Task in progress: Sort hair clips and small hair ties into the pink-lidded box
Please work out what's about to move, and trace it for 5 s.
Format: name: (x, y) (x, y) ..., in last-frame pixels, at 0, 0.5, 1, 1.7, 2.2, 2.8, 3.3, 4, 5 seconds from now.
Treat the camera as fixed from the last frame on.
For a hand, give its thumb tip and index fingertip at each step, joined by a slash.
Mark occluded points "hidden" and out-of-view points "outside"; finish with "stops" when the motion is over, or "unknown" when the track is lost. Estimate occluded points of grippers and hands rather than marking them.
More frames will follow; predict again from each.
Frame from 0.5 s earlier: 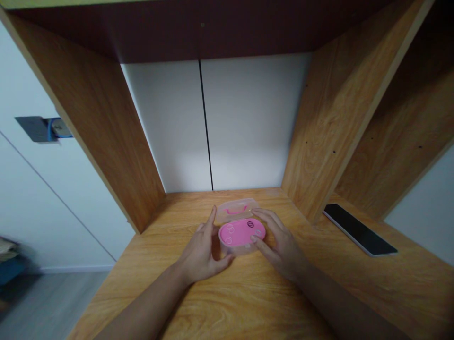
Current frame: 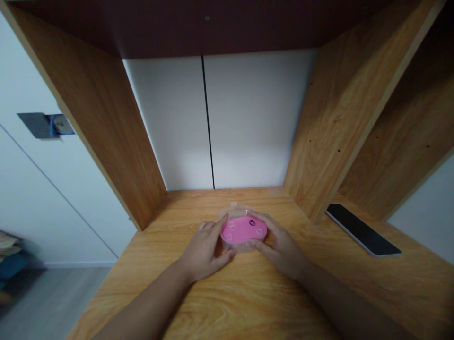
clear plastic box with hinged lid and pink handle: (242, 233) (244, 236) (244, 236) (246, 236) (242, 231) (238, 228) (232, 223) stops
pink oval tray: (243, 230) (246, 235) (246, 235) (247, 237) (244, 231) (240, 228) (244, 223) (229, 229) (182, 218)
bunch of small hair ties: (251, 224) (254, 229) (255, 230) (257, 233) (254, 226) (250, 223) (252, 215) (240, 229) (191, 223)
left hand: (232, 253)/(229, 214) (235, 256)/(230, 218) (234, 254)/(231, 217) (235, 254)/(232, 217) (232, 249)/(227, 212) (231, 245)/(221, 208) (228, 238)/(215, 203) (219, 234)/(220, 216) (164, 208)/(185, 202)
right hand: (252, 240)/(249, 214) (253, 246)/(249, 223) (253, 248)/(248, 225) (252, 250)/(245, 222) (252, 243)/(249, 232) (254, 240)/(250, 241) (257, 233)/(253, 234) (250, 248)/(246, 240) (253, 236)/(248, 223)

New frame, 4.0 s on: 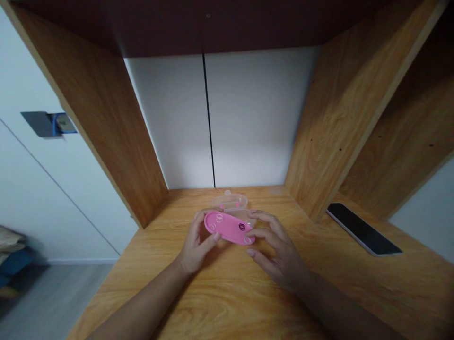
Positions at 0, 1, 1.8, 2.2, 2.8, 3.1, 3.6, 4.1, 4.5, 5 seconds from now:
clear plastic box with hinged lid and pink handle: (233, 219) (233, 219) (233, 219) (233, 219) (233, 219) (233, 219) (236, 220) (235, 220) (233, 225) (228, 231)
pink oval tray: (230, 228) (184, 216) (182, 220) (181, 217) (194, 217) (184, 214) (174, 212) (180, 213) (177, 218) (177, 218)
bunch of small hair ties: (241, 228) (192, 221) (192, 224) (187, 227) (193, 234) stops
bunch of black and silver hair clips: hidden (231, 225) (231, 225) (231, 225) (231, 225) (231, 225) (233, 225) (234, 225) (233, 228) (228, 244)
left hand: (220, 232)/(221, 214) (166, 206)/(186, 200) (169, 211)/(181, 205) (169, 203)/(183, 204) (191, 209)/(200, 208) (179, 208)/(189, 203) (170, 210)/(162, 208) (179, 209)/(178, 202) (217, 227)/(223, 216) (208, 232)/(221, 218)
right hand: (251, 246)/(247, 238) (254, 234)/(249, 222) (255, 235)/(248, 223) (254, 237)/(246, 224) (254, 238)/(247, 225) (253, 235)/(247, 222) (252, 230)/(243, 221) (250, 236)/(242, 232) (246, 246)/(243, 245) (246, 249)/(242, 255)

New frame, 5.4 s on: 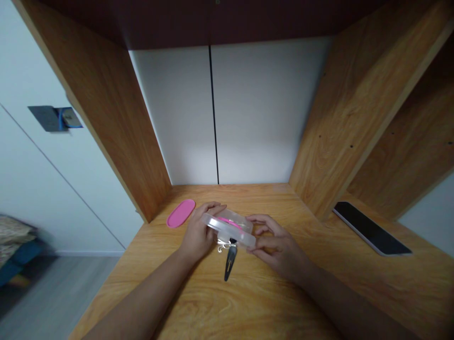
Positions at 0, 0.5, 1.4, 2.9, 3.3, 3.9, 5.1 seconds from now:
clear plastic box with hinged lid and pink handle: (231, 228) (229, 231) (243, 217) (243, 209) (242, 209) stops
bunch of black and silver hair clips: (229, 255) (226, 262) (226, 262) (226, 262) (226, 262) (226, 262) (218, 254)
right hand: (251, 247)/(249, 253) (255, 243)/(251, 249) (265, 218)/(258, 212) (265, 221)/(262, 202) (263, 221)/(261, 201) (258, 222)/(260, 198) (260, 223)/(256, 203)

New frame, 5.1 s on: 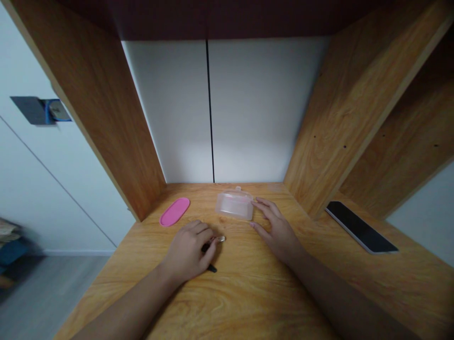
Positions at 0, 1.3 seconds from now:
clear plastic box with hinged lid and pink handle: (236, 205) (235, 216)
bunch of black and silver hair clips: (212, 252) (202, 250)
left hand: (216, 240)/(218, 243) (189, 219)/(196, 219)
right hand: (255, 221)/(252, 202) (255, 227)/(250, 223)

